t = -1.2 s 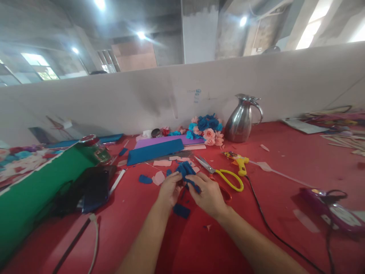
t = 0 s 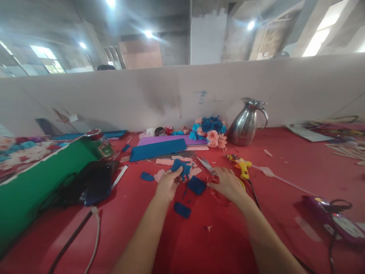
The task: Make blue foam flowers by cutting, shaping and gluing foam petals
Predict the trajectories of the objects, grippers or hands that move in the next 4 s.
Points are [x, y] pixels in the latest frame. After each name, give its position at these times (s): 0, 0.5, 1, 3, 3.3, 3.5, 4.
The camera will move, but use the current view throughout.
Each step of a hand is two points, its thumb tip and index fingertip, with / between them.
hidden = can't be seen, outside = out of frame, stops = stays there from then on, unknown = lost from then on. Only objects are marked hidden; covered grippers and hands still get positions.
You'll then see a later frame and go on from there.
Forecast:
scissors with yellow and red handles: [212, 171] [212, 177] [172, 185] hidden [171, 182] [185, 176] [204, 171]
folded blue foam petal piece: [180, 167] [172, 166] [168, 165] [166, 166] [170, 166] [180, 168] [189, 184]
left hand: [184, 168]/[182, 170] [175, 165]/[171, 168] [170, 163]/[169, 164] [171, 166]/[169, 165] [176, 165]/[172, 168] [185, 169]/[183, 171] [196, 184]/[191, 180]
right hand: [209, 182]/[210, 174] [224, 186]/[221, 173] [197, 189]/[192, 180] unknown

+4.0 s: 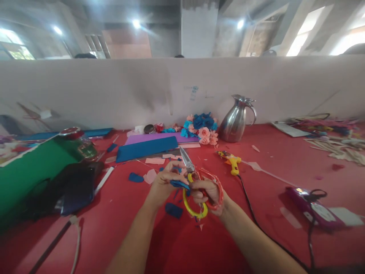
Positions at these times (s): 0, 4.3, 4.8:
folded blue foam petal piece: [180, 184] [166, 159] [164, 161]
left hand: [187, 184]/[182, 181] [168, 160]/[167, 159] [167, 162]/[165, 160]

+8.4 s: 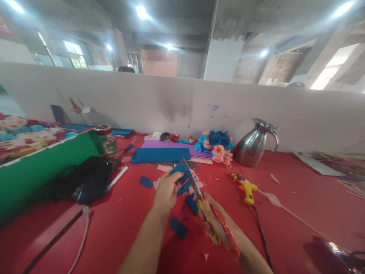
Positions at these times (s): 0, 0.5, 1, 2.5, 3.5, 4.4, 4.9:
scissors with yellow and red handles: hidden [202, 199] hidden [228, 190] [220, 177] [205, 190] [206, 192]
folded blue foam petal piece: [180, 171] [180, 171] [179, 172] [203, 182] [184, 171] stops
left hand: [185, 174]/[183, 172] [186, 174]/[185, 171] [184, 174]/[182, 172] [206, 187]/[204, 185] [186, 171]/[183, 174] [183, 169]/[179, 166] [183, 169]/[179, 167]

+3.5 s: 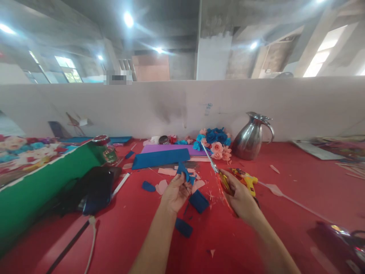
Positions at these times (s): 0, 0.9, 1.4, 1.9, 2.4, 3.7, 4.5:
scissors with yellow and red handles: [219, 174] [205, 189] [206, 190] [205, 192] [224, 177] [207, 191] [208, 193]
folded blue foam petal piece: [183, 172] [181, 171] [180, 172] [180, 172] [196, 184] [181, 171] [180, 172]
left hand: [185, 172]/[183, 175] [181, 171]/[177, 168] [181, 170]/[178, 168] [181, 170]/[177, 168] [200, 184]/[198, 181] [185, 175]/[182, 174] [187, 176]/[183, 174]
right hand: [220, 190]/[220, 173] [204, 208]/[204, 187] [204, 205]/[202, 188] [207, 203]/[200, 189] [215, 184]/[219, 178] [203, 210]/[203, 187] [204, 205]/[201, 190]

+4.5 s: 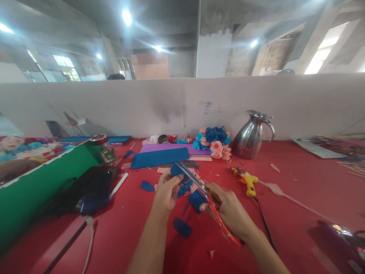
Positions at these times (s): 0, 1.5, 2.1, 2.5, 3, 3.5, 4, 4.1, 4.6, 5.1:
scissors with yellow and red handles: [207, 193] [223, 179] [227, 181] [222, 182] [223, 183] [218, 181] [221, 179] stops
folded blue foam petal piece: [179, 171] [201, 185] [205, 190] [150, 191] [144, 201] stops
small blue foam piece: [182, 228] [182, 228] [182, 228] [182, 228] [182, 228] [185, 228] [188, 208] [187, 206] [193, 200] [199, 195]
left hand: [185, 175]/[182, 173] [208, 190]/[207, 183] [206, 197]/[209, 189] [150, 195]/[149, 187] [125, 207]/[130, 202] [179, 227]/[182, 221] [184, 209]/[187, 201] [184, 206]/[187, 197] [193, 191]/[198, 188] [193, 188]/[196, 190]
right hand: [203, 205]/[201, 190] [211, 193]/[215, 180] [212, 191]/[217, 179] [211, 191]/[216, 184] [212, 191]/[217, 182] [219, 191]/[214, 179] [217, 187]/[217, 177] [217, 187]/[216, 178] [221, 188]/[218, 177] [217, 188]/[215, 178]

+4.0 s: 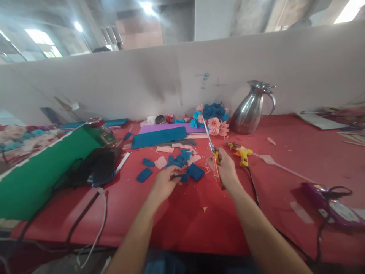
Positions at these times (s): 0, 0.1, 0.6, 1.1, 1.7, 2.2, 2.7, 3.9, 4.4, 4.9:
folded blue foam rectangle: [196, 172] [196, 172] [196, 172] [196, 172] [196, 172] [196, 172] [196, 172] [197, 176] [195, 160] [197, 158]
small blue foam piece: [182, 177] [182, 176] [188, 171] [193, 167] [190, 155] [197, 158] [184, 155] hidden [185, 154] [186, 154]
left hand: [180, 179]/[183, 173] [179, 177]/[182, 170] [188, 165]/[194, 162] [188, 162]/[191, 164] [190, 159]/[186, 157] [201, 164]/[198, 162] [188, 156]/[187, 156] [195, 176]/[197, 175] [190, 157]/[188, 155] [191, 158]/[188, 156]
right hand: [210, 160]/[210, 152] [209, 160]/[210, 152] [213, 160]/[211, 151] [209, 160]/[208, 152] [201, 160]/[204, 153] [201, 164]/[204, 154] [206, 161]/[208, 153] [209, 160]/[212, 151] [204, 158]/[207, 153] [204, 156]/[207, 149]

